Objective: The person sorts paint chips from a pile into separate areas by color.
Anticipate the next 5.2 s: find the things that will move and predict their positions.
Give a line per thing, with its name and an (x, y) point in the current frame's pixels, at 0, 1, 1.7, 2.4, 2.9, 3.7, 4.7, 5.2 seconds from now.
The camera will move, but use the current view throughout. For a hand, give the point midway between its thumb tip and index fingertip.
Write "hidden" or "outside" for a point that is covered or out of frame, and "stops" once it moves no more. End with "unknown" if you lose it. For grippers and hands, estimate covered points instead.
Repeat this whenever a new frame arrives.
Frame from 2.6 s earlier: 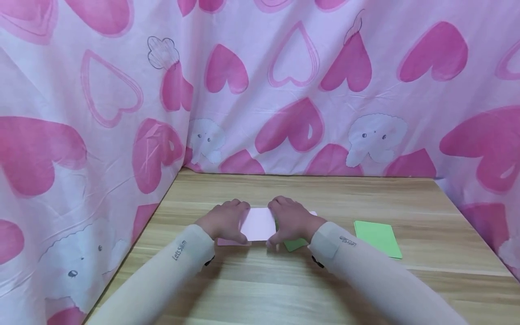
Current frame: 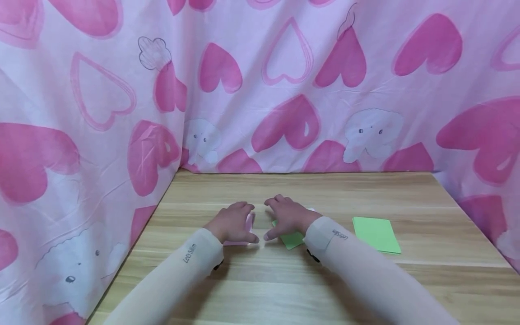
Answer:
green paint chip: (292, 238) (297, 228) (296, 227) (295, 226) (311, 218) (363, 223) (384, 227) (380, 227)
left hand: (257, 225) (286, 238) (287, 238) (286, 236) (301, 230) (349, 233) (370, 240) (365, 236)
right hand: (265, 222) (305, 228) (305, 231) (305, 228) (321, 223) (370, 230) (391, 239) (388, 237)

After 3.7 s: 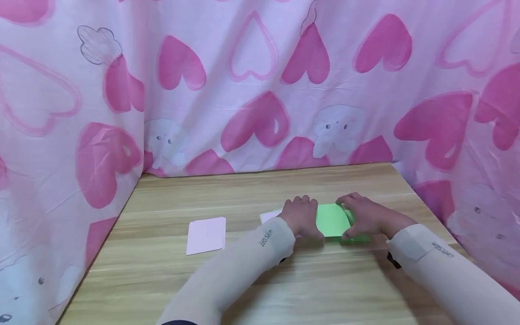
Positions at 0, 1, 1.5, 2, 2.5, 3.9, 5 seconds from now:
green paint chip: (331, 220) (351, 223) (347, 223) (337, 228) stops
pink paint chip: (271, 218) (271, 218) (271, 218) (271, 218) (274, 229) (275, 229) (221, 231)
left hand: (321, 228) (341, 232) (336, 229) (294, 212) (271, 229) (270, 231) (222, 228)
right hand: (340, 222) (359, 229) (357, 227) (325, 222) (292, 225) (291, 227) (243, 226)

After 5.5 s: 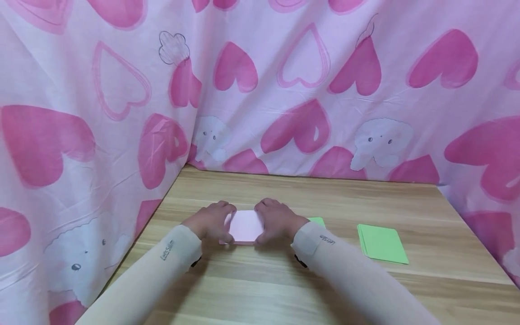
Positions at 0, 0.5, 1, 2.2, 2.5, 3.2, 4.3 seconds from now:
pink paint chip: (245, 226) (235, 228) (234, 228) (246, 228) stops
green paint chip: (317, 222) (317, 222) (317, 222) (317, 222) (321, 231) stops
left hand: (235, 227) (226, 230) (225, 231) (274, 224) (295, 234) (303, 236) (303, 237)
right hand: (255, 227) (247, 230) (245, 232) (308, 228) (322, 235) stops

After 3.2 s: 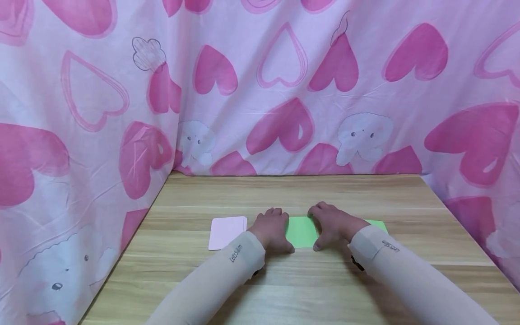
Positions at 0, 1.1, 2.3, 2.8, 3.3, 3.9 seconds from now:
green paint chip: (301, 232) (301, 232) (312, 229) (339, 228) (369, 232) (384, 235)
left hand: (292, 236) (291, 236) (301, 236) (326, 233) (351, 238) (364, 242)
right hand: (313, 235) (312, 234) (324, 230) (349, 230) (375, 237) (388, 242)

